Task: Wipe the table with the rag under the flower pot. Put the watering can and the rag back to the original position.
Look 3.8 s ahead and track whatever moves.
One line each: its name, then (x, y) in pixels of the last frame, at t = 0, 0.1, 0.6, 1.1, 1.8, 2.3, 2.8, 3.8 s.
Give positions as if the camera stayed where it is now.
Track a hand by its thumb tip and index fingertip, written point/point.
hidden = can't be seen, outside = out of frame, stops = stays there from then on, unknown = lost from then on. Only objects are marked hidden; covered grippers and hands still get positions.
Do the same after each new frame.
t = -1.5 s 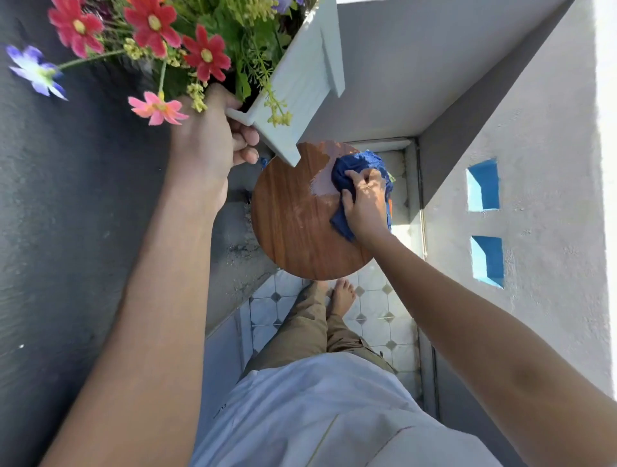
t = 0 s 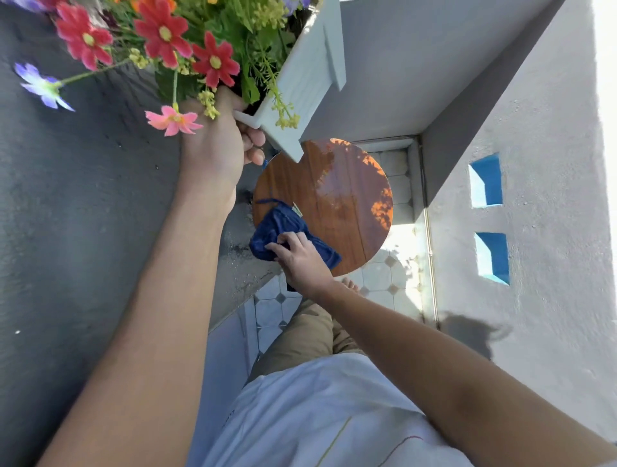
white planter with colorful flowers: (255, 53) (258, 61) (293, 135) (297, 182) (331, 196) (326, 191) stops
dark blue rag: (286, 231) (305, 217) (355, 227) (402, 278) (460, 317) outside outside outside
left hand: (235, 111)/(250, 120) (244, 121)/(259, 130) (293, 204)/(311, 212) (342, 262)/(344, 256) (390, 251)/(395, 269) outside outside outside
right hand: (282, 257)/(273, 243) (299, 239)/(293, 226) (345, 255)/(339, 241) (414, 274)/(414, 256) (476, 319)/(478, 294) outside outside outside

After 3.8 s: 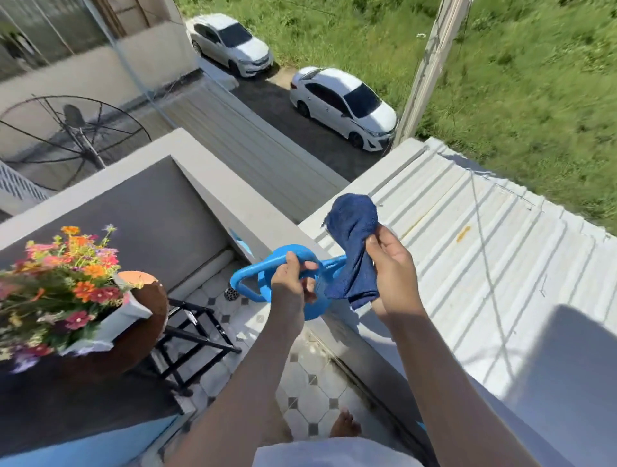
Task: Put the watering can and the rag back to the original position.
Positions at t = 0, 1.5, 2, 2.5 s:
dark blue rag: (353, 246) (274, 312) (248, 306) (236, 300)
blue plastic watering can: (292, 279) (238, 308) (224, 291) (224, 291)
left hand: (290, 252)/(312, 266) (242, 305)/(244, 315) (225, 292)/(235, 296) (222, 298)/(222, 300)
right hand: (367, 236)/(357, 222) (286, 373)/(292, 373) (284, 360)/(290, 367) (256, 305)/(257, 290)

